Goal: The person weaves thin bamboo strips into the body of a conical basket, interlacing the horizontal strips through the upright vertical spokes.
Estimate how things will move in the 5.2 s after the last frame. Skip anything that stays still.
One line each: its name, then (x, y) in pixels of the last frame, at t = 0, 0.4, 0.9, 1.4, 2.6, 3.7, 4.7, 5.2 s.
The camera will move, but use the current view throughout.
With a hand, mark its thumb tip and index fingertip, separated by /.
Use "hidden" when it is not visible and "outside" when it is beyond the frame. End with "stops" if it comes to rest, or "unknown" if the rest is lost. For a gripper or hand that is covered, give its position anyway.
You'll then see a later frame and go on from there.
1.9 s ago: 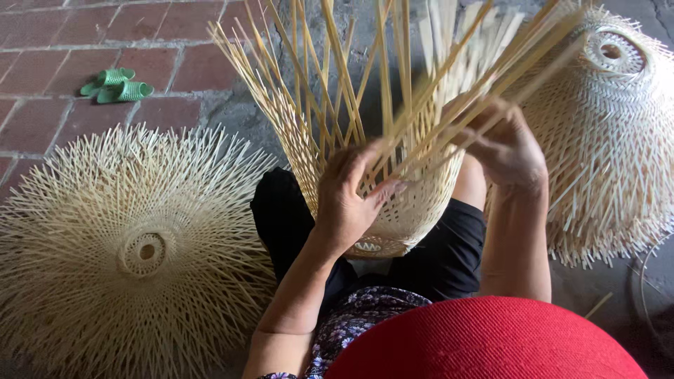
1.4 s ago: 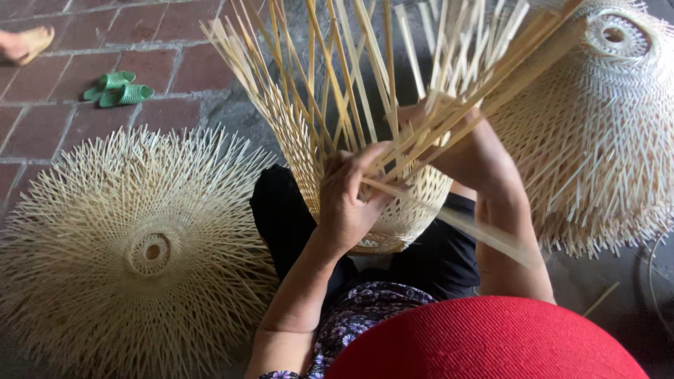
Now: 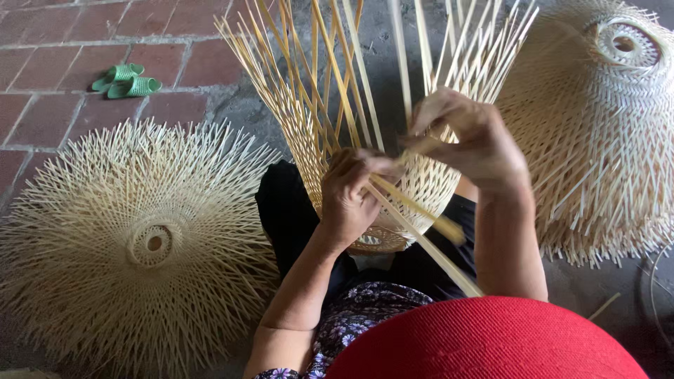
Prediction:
partly woven conical bamboo basket: (381, 158) (377, 159) (372, 160) (375, 163) (369, 166) stops
left hand: (396, 176)/(392, 167) (394, 181)/(390, 165) (385, 173)/(384, 168) (380, 175)/(383, 164) (380, 176)/(375, 170) (341, 138)/(329, 118) (363, 141)/(353, 106) (371, 143)/(342, 86)
right hand: (414, 139)/(419, 130) (443, 98)/(436, 82) (388, 144)/(391, 135) (395, 107)/(403, 83) (384, 111)/(391, 100) (392, 107)/(403, 108) (408, 99)/(416, 108) (393, 101)/(390, 92)

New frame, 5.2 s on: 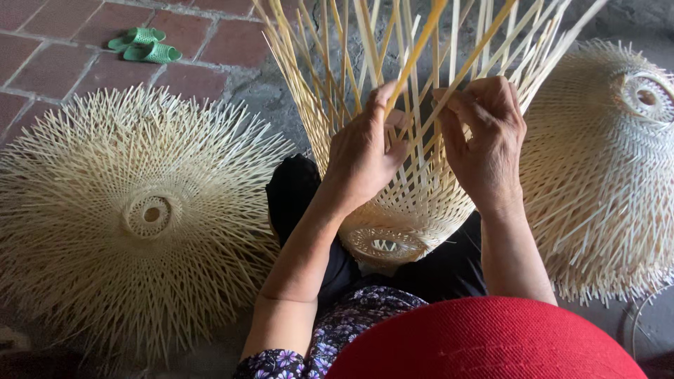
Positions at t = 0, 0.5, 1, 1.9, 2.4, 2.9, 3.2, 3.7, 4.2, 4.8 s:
left hand: (406, 144)/(393, 83) (414, 162)/(408, 143) (417, 162)/(410, 154) (421, 146)/(421, 128) (437, 127)/(440, 82) (441, 127)/(443, 71) (442, 120)/(450, 94) (442, 121)/(443, 90) (416, 139)/(418, 119) (416, 145)/(407, 116)
right hand: (440, 106)/(440, 96) (440, 126)/(442, 114) (417, 127)/(417, 118) (476, 115)/(483, 98) (458, 124)/(459, 113) (459, 125)/(464, 129) (468, 118)/(473, 121) (469, 121)/(471, 120) (460, 119)/(467, 114) (443, 126)/(449, 124)

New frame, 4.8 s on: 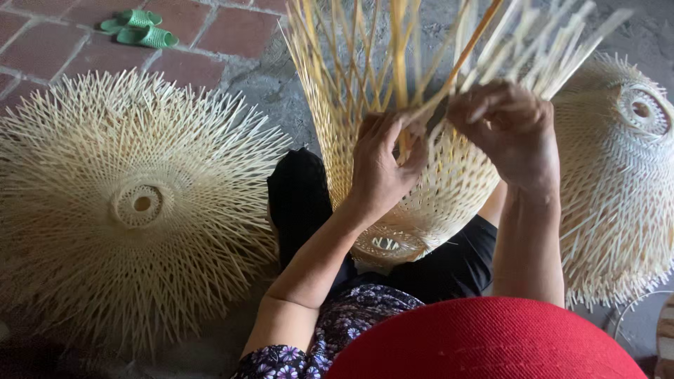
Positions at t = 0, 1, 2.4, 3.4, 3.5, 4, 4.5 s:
left hand: (425, 140)/(418, 111) (418, 124)/(409, 110) (417, 121)/(417, 108) (412, 133)/(407, 123) (409, 131)/(401, 122) (393, 125)/(388, 110) (404, 82)/(399, 51)
right hand: (456, 121)/(463, 120) (444, 103)/(454, 102) (431, 122)/(446, 116) (420, 110)/(435, 102) (425, 114)/(438, 107) (402, 117)/(409, 104) (408, 116)/(423, 112)

